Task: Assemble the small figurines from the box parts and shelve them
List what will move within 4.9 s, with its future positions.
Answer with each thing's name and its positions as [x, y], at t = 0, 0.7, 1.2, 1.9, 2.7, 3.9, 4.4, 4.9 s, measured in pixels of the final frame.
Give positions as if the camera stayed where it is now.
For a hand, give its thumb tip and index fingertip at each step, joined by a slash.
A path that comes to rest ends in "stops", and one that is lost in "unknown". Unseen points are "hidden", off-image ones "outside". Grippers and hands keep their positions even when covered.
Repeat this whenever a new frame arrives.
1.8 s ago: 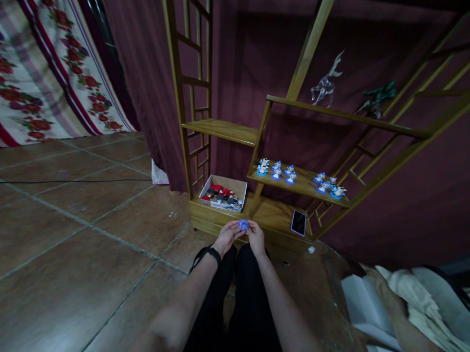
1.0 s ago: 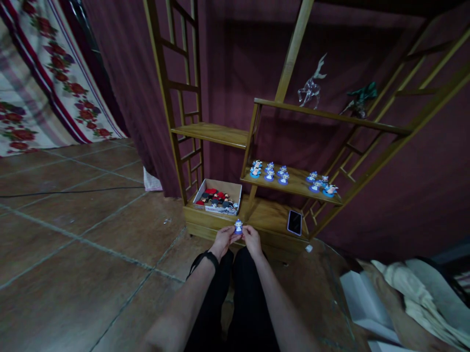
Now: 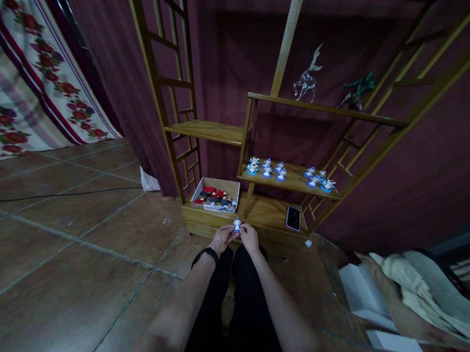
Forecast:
purple and white figurine on purple base: [236, 226] [238, 224] [240, 224] [238, 225] [241, 223] [256, 218] [289, 204] [294, 202]
left hand: [235, 227]/[235, 227] [236, 227]/[234, 227] [237, 228]/[237, 225] [239, 228]/[239, 226] [240, 228]/[240, 222] [258, 226]/[257, 220] [292, 212]/[289, 206] [300, 210]/[297, 203]

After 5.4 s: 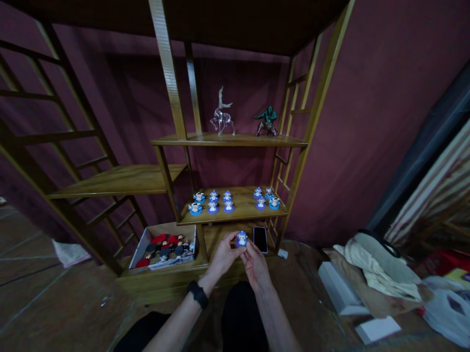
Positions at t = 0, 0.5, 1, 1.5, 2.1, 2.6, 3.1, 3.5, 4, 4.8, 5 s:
purple and white figurine on purple base: [242, 240] [243, 226] [248, 195] [248, 192] [247, 192] hidden hidden hidden hidden [246, 197] [246, 197]
left hand: [245, 248]/[243, 233] [249, 233]/[245, 225] [252, 201]/[248, 194] [249, 198]/[246, 193] [248, 197]/[245, 192] [254, 193]/[253, 178] [258, 196]/[262, 192] [258, 196]/[263, 192] [261, 187]/[265, 179] [194, 298]/[202, 292] [181, 285]/[185, 280]
right hand: [249, 244]/[246, 240] [254, 249]/[248, 245] [249, 280]/[241, 273] [249, 282]/[242, 276] [253, 281]/[244, 279] [250, 282]/[242, 278] [248, 280]/[242, 277] [248, 280]/[241, 278] [249, 281]/[242, 279] [231, 287]/[225, 287] [218, 290]/[211, 291]

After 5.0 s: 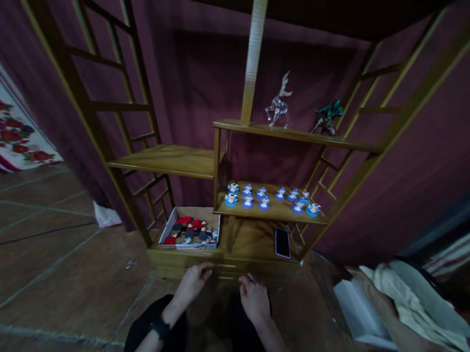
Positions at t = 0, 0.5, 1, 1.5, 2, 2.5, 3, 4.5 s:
left hand: [210, 272]/[214, 268] [177, 232]/[174, 228] [166, 225]/[164, 221] [158, 227]/[157, 222] [161, 225]/[160, 221] [161, 225]/[160, 221] [161, 225]/[160, 221] [166, 225]/[165, 221]
right hand: [246, 286]/[239, 285] [214, 254]/[206, 253] [205, 239]/[203, 242] [206, 236]/[200, 239] [199, 235]/[190, 235] [205, 240]/[199, 240] [210, 240]/[209, 244] [205, 230]/[205, 228]

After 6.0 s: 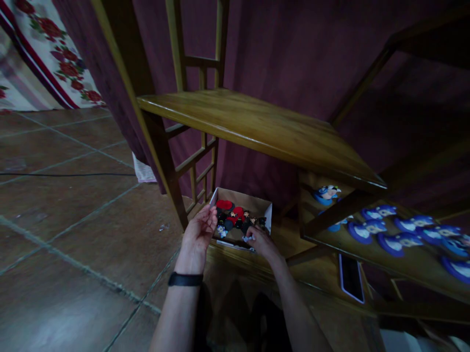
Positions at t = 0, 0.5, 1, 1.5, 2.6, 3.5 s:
right hand: [249, 241]/[247, 238] [256, 231]/[253, 231] [239, 236]/[239, 237] [238, 231]/[235, 230] [229, 230]/[227, 221] [246, 221]/[243, 220]

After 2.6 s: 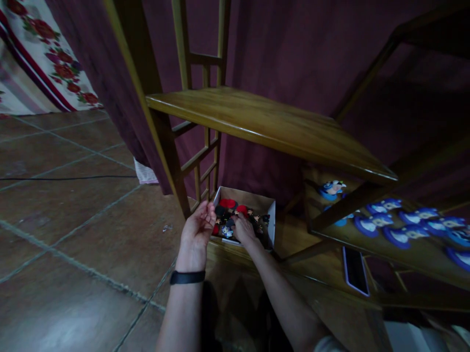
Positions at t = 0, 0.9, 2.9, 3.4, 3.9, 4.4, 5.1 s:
round red figurine base: hidden hidden hidden [249, 220] [254, 226] [254, 227] [256, 231]
left hand: [207, 208]/[206, 203] [210, 209]/[209, 202] [227, 221]/[226, 218] [252, 222]/[250, 219] [260, 225]/[257, 223] [257, 224]/[255, 225] [258, 229]/[255, 225]
right hand: [233, 228]/[231, 219] [250, 219]/[247, 218] [265, 226]/[262, 220] [262, 224]/[260, 218] [264, 225]/[258, 220] [263, 228]/[256, 220] [260, 229]/[260, 217]

